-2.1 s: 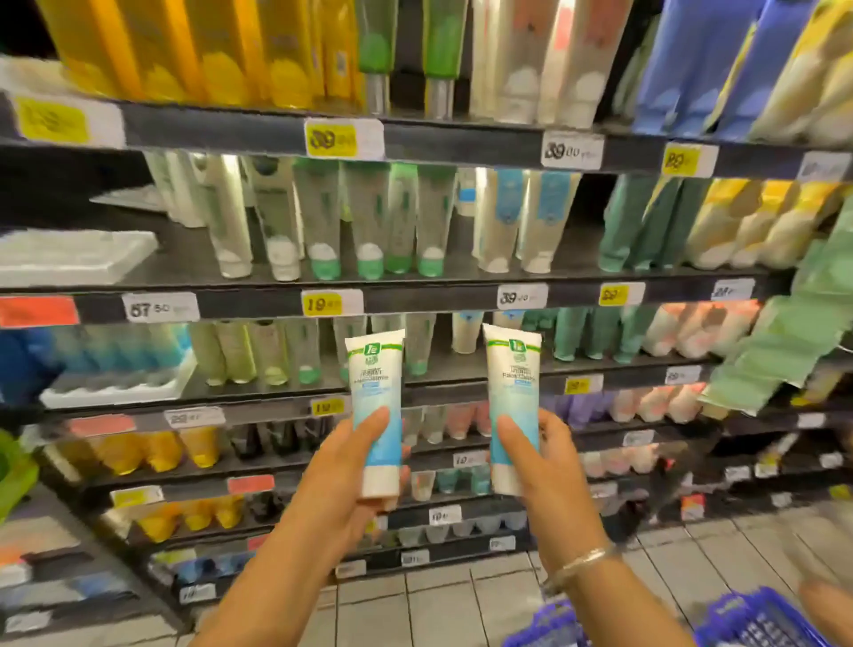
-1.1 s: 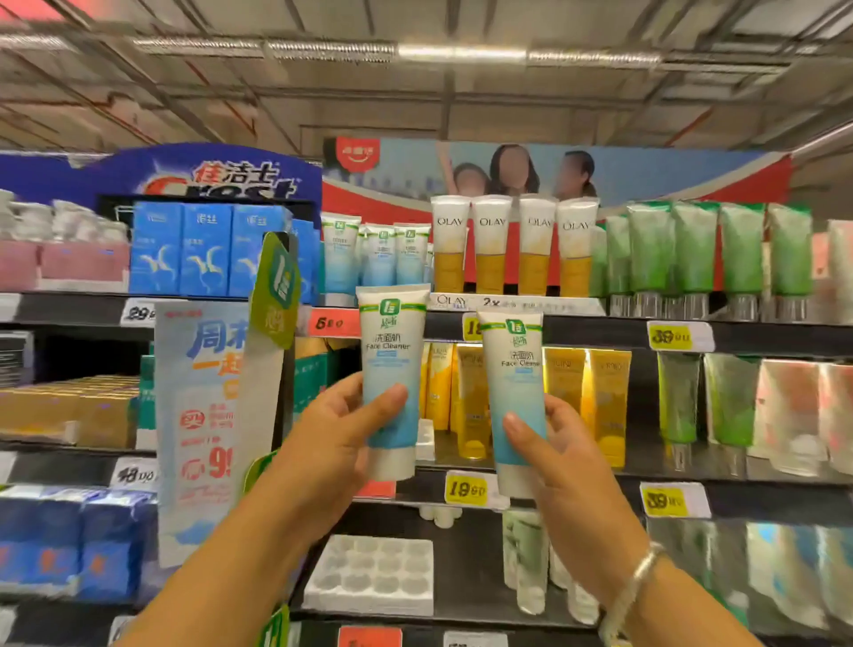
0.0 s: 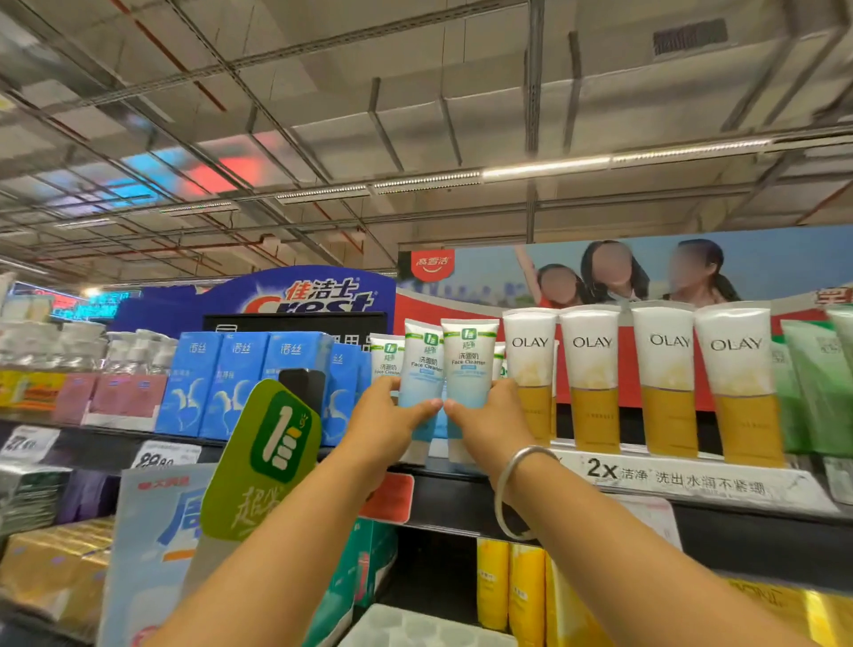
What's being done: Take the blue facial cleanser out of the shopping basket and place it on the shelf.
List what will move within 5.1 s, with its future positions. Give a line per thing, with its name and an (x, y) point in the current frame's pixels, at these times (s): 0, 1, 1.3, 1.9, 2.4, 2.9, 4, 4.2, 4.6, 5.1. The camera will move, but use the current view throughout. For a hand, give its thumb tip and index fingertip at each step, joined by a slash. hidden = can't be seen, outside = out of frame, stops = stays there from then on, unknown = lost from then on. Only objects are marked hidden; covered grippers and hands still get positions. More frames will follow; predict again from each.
left hand: (438, 398)/(419, 386) (441, 404)/(415, 401) (442, 404)/(416, 401) (438, 406)/(410, 408) (423, 381)/(405, 382) (458, 495)/(464, 512) unknown
right hand: (442, 399)/(471, 383) (466, 397)/(482, 392) (456, 404)/(490, 394) (451, 417)/(496, 398) (464, 413)/(486, 398) (560, 513)/(545, 522) unknown

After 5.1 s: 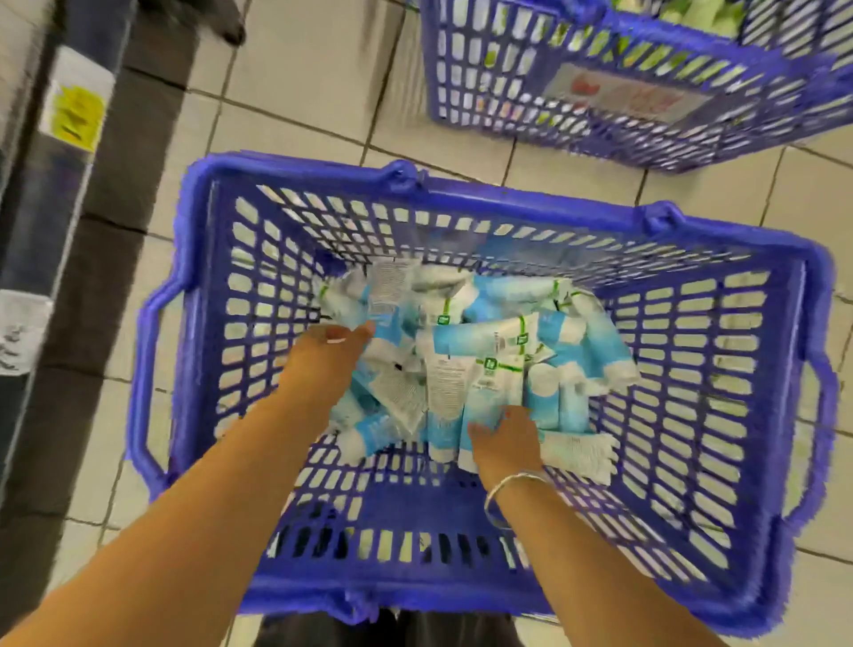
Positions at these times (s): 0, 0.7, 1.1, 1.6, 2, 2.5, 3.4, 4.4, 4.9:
blue and white facial cleanser tube: (388, 310) (358, 368) hidden hidden hidden hidden hidden hidden hidden
left hand: (369, 320)/(362, 340) (379, 392)/(362, 376) unknown
right hand: (474, 425)/(493, 415) (452, 423)/(481, 415) unknown

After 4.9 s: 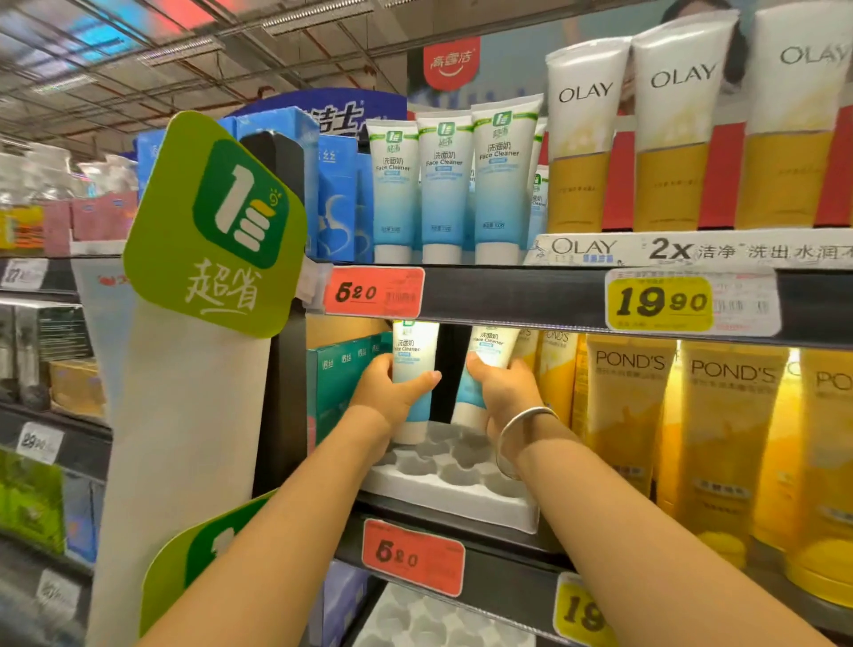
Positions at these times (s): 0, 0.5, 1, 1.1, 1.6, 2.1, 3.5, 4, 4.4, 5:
blue and white facial cleanser tube: (412, 378) (412, 373) (413, 369) (406, 370) (407, 370) (406, 370) (405, 411) stops
blue and white facial cleanser tube: (482, 374) (464, 375) (456, 375) (459, 373) (442, 371) (439, 372) (443, 412) stops
left hand: (437, 369)/(420, 358) (421, 364)/(404, 344) (420, 368)/(410, 341) (415, 366)/(400, 340) (416, 381)/(403, 360) (413, 383)/(402, 360) outside unknown
right hand: (460, 352)/(480, 357) (441, 366)/(466, 352) (427, 374)/(454, 352) (430, 370)/(457, 353) (425, 392)/(447, 366) (424, 393)/(445, 368) outside unknown

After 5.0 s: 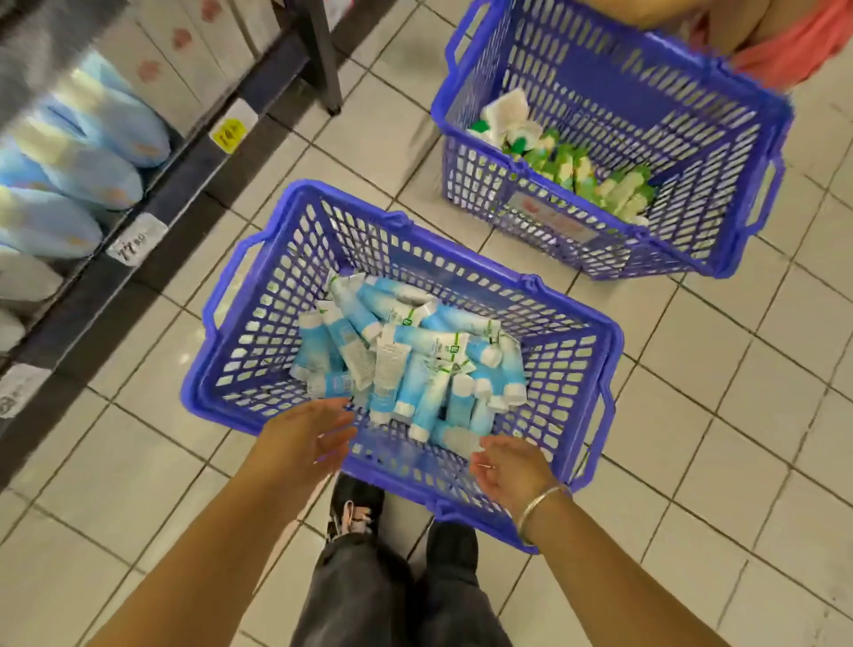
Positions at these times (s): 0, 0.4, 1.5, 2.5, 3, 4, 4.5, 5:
blue and white facial cleanser tube: (386, 382) (386, 382) (403, 371) hidden hidden hidden hidden hidden
blue and white facial cleanser tube: (429, 404) (429, 404) (469, 399) hidden hidden hidden hidden hidden
left hand: (338, 411)/(347, 401) (375, 398)/(370, 391) (410, 379)/(404, 373) unknown
right hand: (484, 450)/(481, 447) (428, 399)/(433, 407) (455, 405)/(457, 385) unknown

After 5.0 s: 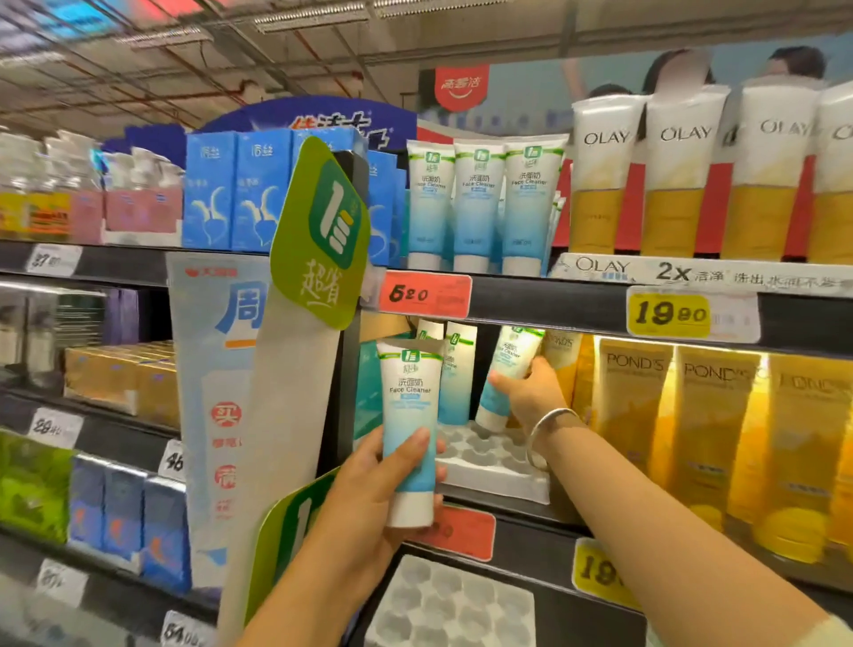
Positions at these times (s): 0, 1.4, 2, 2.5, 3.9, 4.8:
blue and white facial cleanser tube: (411, 432) (502, 393) (538, 383) (527, 380) (536, 398) (536, 398)
blue and white facial cleanser tube: (507, 378) (488, 374) stops
left hand: (430, 440)/(431, 421) (503, 381)/(492, 391) (479, 391)/(478, 388) (449, 395)/(446, 392) outside unknown
right hand: (485, 372)/(505, 359) (496, 377)/(489, 384) (527, 366)/(546, 355) (515, 371)/(530, 359) unknown

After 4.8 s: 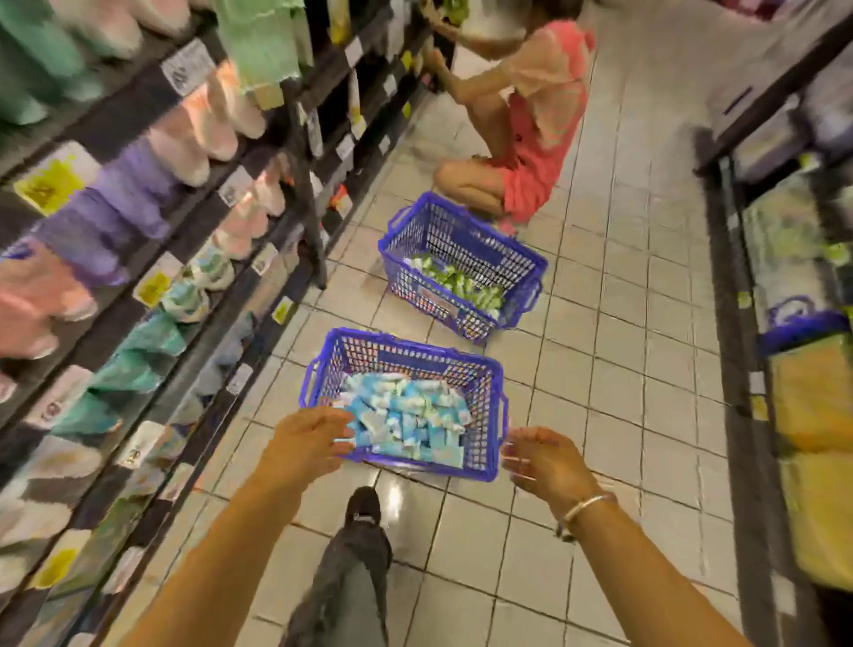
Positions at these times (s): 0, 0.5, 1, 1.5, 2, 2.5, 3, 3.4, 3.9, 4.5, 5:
blue and white facial cleanser tube: hidden (343, 419) (343, 419) (343, 418) (358, 388) (321, 336) (182, 323) outside hidden hidden hidden
blue and white facial cleanser tube: hidden (404, 401) (404, 401) (400, 407) (409, 397) (385, 325) (313, 284) (12, 355) hidden hidden hidden
left hand: (346, 419)/(355, 422) (345, 409)/(349, 406) (347, 420)/(343, 422) (351, 412)/(337, 411) (356, 374)/(353, 374) (309, 314)/(313, 312) (165, 321)/(148, 315) outside unknown
right hand: (508, 442)/(505, 445) (451, 432)/(448, 437) (414, 412)/(411, 399) (395, 412)/(401, 401) (400, 391)/(404, 388) (378, 315)/(376, 314) (295, 267)/(290, 275) outside unknown

